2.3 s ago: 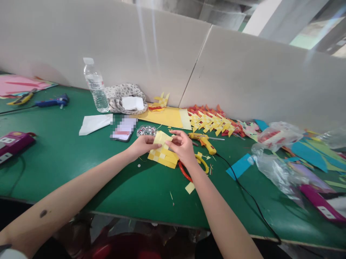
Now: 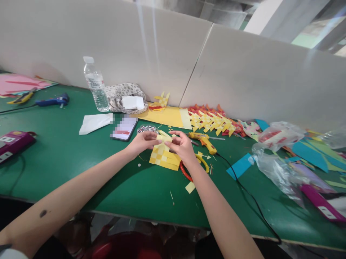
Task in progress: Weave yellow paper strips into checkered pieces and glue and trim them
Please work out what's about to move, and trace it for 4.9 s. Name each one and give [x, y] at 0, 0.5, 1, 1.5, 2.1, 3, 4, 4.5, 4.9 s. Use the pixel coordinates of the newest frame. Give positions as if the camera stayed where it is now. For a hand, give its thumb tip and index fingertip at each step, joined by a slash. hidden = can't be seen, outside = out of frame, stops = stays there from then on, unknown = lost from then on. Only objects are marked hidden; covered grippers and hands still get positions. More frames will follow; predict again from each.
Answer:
yellow woven paper piece: [164, 153] [165, 152] [164, 150] [164, 150] [167, 146] [164, 147] [158, 141] [159, 144] [164, 141]
left hand: [162, 142]/[159, 139] [161, 142]/[159, 138] [162, 145]/[158, 140] [162, 143]/[157, 138] [160, 135]/[159, 136] [164, 148]/[163, 144] [160, 139]/[160, 136] [162, 144]/[162, 140] [161, 146]/[161, 138]

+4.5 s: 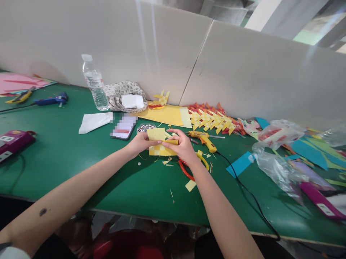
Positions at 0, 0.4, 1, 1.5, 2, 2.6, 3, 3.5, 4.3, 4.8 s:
yellow woven paper piece: [159, 143] [164, 140] [164, 140] [157, 138] [158, 138] [157, 136] [162, 148] [163, 147] [159, 156] [158, 157]
left hand: [163, 143]/[162, 139] [161, 145]/[161, 137] [161, 145]/[162, 137] [160, 141]/[159, 135] [159, 140]/[159, 135] [159, 138]/[157, 134] [165, 152]/[166, 141] [165, 146]/[163, 137] [144, 161]/[155, 156] [148, 170]/[154, 168]
right hand: [164, 143]/[168, 131] [167, 140]/[172, 130] [167, 140]/[173, 130] [163, 144]/[169, 132] [166, 144]/[172, 131] [175, 132]/[181, 128] [162, 145]/[167, 133] [164, 146]/[168, 134] [158, 154]/[159, 141] [157, 155]/[157, 144]

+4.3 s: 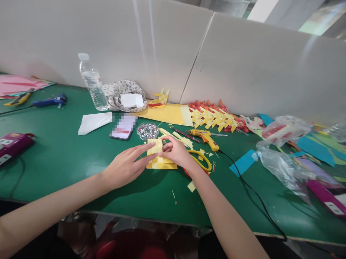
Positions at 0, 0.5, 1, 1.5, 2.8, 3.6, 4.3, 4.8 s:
yellow hot glue gun: [206, 137] [206, 137] [206, 137] [206, 137] [209, 128] [167, 136] stops
left hand: [145, 162]/[156, 157] [149, 171]/[155, 168] stops
right hand: [159, 154]/[160, 141] [158, 155]/[158, 143] [157, 147]/[154, 136] [156, 155]/[151, 141] [211, 131]/[217, 131] [174, 143]/[175, 125] [177, 144]/[174, 126] [179, 144]/[175, 125]

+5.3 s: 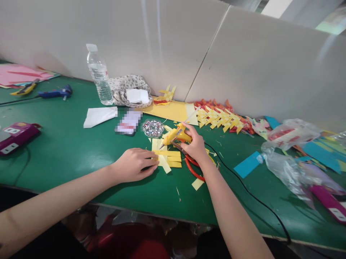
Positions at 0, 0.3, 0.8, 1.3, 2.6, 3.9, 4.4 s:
yellow hot glue gun: [175, 135] [175, 135] [175, 135] [174, 135] [191, 127] [194, 126] [195, 127]
left hand: [154, 166]/[159, 164] [154, 166]/[159, 164] [154, 167]/[159, 165] [154, 167]/[159, 164] [154, 168]/[159, 165] [160, 172]/[163, 159] [171, 159]/[166, 152]
right hand: [182, 143]/[181, 123] [181, 144]/[180, 124] [182, 143]/[180, 123] [181, 143]/[180, 123] [191, 136]/[203, 120] stops

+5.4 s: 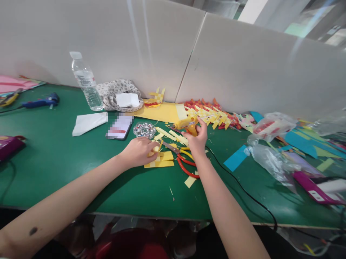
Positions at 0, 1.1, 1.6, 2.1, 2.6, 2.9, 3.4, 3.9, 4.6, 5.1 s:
yellow hot glue gun: [186, 124] [171, 136] stops
left hand: [157, 152]/[158, 147] [157, 153]/[154, 153] stops
right hand: [184, 132]/[197, 118] [178, 141]/[174, 124] stops

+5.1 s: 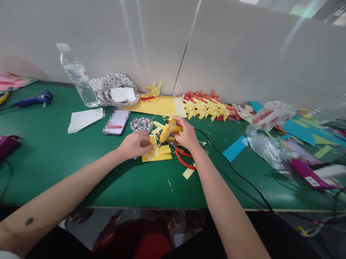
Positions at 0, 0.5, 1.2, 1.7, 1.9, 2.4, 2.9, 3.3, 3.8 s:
yellow hot glue gun: [169, 129] [178, 125] [183, 124] [183, 124] [183, 125] [182, 125] [182, 123] [175, 126] [170, 133]
left hand: [154, 145]/[151, 148] [154, 148]/[154, 150] [154, 151]/[155, 151] [153, 154]/[157, 152] [153, 154]/[157, 153] [152, 153]/[160, 150] [161, 160]/[159, 151] [154, 154]/[156, 150] [150, 155]/[154, 154]
right hand: [176, 134]/[172, 117] [183, 131]/[181, 114] [188, 130]/[188, 114] [188, 130]/[188, 114] [188, 130]/[188, 114] [188, 130]/[188, 114] [185, 129]/[189, 110] [181, 131]/[188, 105] [175, 134]/[176, 111]

